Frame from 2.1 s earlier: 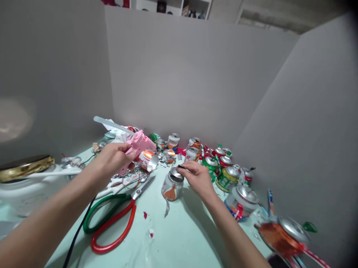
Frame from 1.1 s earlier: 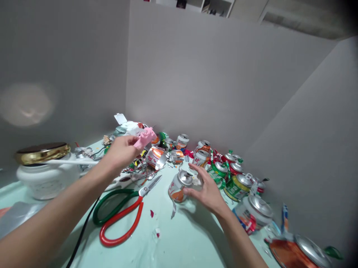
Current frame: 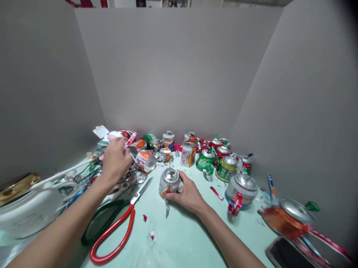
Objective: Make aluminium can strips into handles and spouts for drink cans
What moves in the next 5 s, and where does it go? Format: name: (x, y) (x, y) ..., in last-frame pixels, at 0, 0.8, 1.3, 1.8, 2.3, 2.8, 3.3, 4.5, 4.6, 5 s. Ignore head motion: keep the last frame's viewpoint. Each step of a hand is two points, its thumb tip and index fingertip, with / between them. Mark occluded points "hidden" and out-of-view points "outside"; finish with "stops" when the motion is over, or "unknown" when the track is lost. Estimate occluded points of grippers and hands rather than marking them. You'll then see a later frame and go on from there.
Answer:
short white and orange can: (170, 184) (171, 181) (173, 181) (171, 183) (169, 185) (179, 172) (194, 166) stops
silver and green aluminium strip: hidden hidden hidden hidden hidden hidden hidden (172, 248) (171, 241) (171, 244)
crumpled white wipe: hidden hidden hidden hidden hidden hidden hidden (204, 192) (190, 207) (167, 232)
left hand: (132, 153)/(131, 142) (173, 182)/(172, 171) (177, 184)/(176, 170) (168, 173)/(168, 171) (169, 176)/(169, 172) (164, 158)/(166, 161) (161, 165)/(161, 165) (170, 225)/(175, 223) (167, 217)/(169, 216) (164, 218)/(168, 219)
right hand: (166, 196)/(170, 173) (166, 194)/(171, 171) (169, 192)/(173, 171) (164, 197)/(170, 172) (164, 198)/(168, 171) (175, 182)/(182, 163) (192, 173)/(199, 158) (204, 197)/(209, 192) (197, 203)/(197, 198) (176, 230)/(166, 232)

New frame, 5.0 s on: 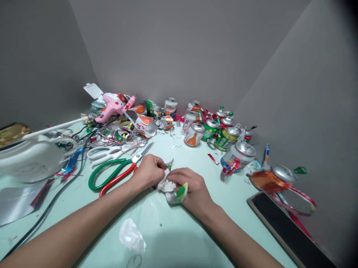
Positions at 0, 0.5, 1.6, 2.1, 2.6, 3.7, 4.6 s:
red and green scissors: (123, 169) (123, 169) (123, 169) (123, 169) (123, 169) hidden (137, 179)
silver and green aluminium strip: (171, 192) (173, 205) (170, 188) (166, 189) (178, 175) (183, 159) (182, 172)
crumpled white wipe: (167, 184) (167, 200) (185, 172) (190, 173) hidden (186, 179) (186, 179)
left hand: (164, 174)/(167, 175) (164, 174)/(167, 176) (165, 172)/(166, 171) (174, 168)/(170, 171) (164, 160)/(165, 155) unknown
right hand: (175, 182)/(167, 183) (182, 207)/(168, 211) (202, 171)/(188, 167) (204, 171)/(189, 160) (169, 165)/(174, 162) (177, 153)/(181, 156) (166, 161)/(172, 161)

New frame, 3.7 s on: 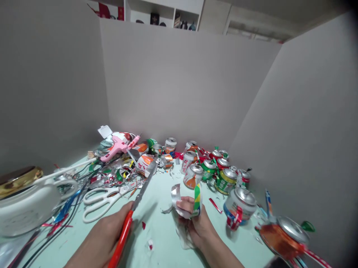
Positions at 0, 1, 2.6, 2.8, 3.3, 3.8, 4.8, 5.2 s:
red and green scissors: hidden (133, 233) hidden (127, 223) (121, 217) stops
silver and green aluminium strip: (184, 208) (183, 227) (166, 221) (166, 219) (187, 217) (217, 223) (245, 222) (237, 220)
right hand: (177, 200)/(182, 203) (167, 212)/(173, 211) (172, 200)/(180, 205) (174, 199)/(181, 205) (197, 198)/(201, 195) (231, 206)/(236, 207) (268, 208)/(274, 208) (265, 211)/(276, 213)

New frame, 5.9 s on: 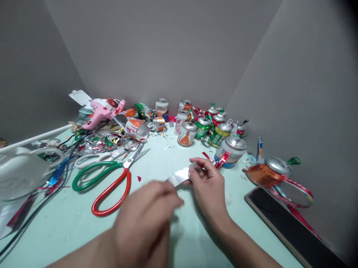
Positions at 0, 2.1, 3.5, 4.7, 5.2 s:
silver and green aluminium strip: (179, 178) (172, 208) (166, 207) stops
left hand: (166, 208)/(183, 205) (157, 213)/(162, 214) (156, 218)/(160, 214) (146, 223)/(155, 218) (150, 212)/(157, 216)
right hand: (190, 168)/(192, 162) (181, 201)/(180, 196) (180, 213)/(175, 215) (172, 206)/(170, 211) (182, 206)/(172, 209)

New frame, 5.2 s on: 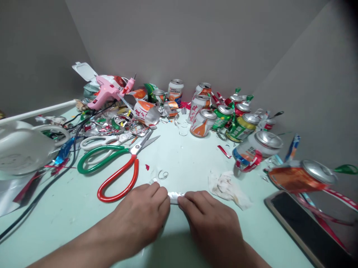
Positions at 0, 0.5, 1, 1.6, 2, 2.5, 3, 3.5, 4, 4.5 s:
silver and green aluminium strip: (175, 198) (175, 197) (174, 197) (176, 197) (177, 194) (177, 195) (180, 195) (181, 195) (181, 195) (178, 194)
left hand: (157, 203)/(164, 207) (159, 205)/(164, 205) (157, 205)/(166, 205) (160, 199)/(168, 205) (165, 193)/(157, 206) (160, 190)/(160, 200) (161, 188)/(154, 200) (161, 188)/(154, 199) (162, 187)/(155, 197) (162, 187)/(155, 195)
right hand: (194, 201)/(182, 203) (196, 203)/(184, 204) (193, 201)/(182, 202) (201, 205)/(188, 202) (195, 196)/(191, 203) (192, 194)/(198, 201) (194, 196)/(199, 194) (199, 194)/(204, 197) (201, 193)/(206, 197) (195, 206)/(182, 207)

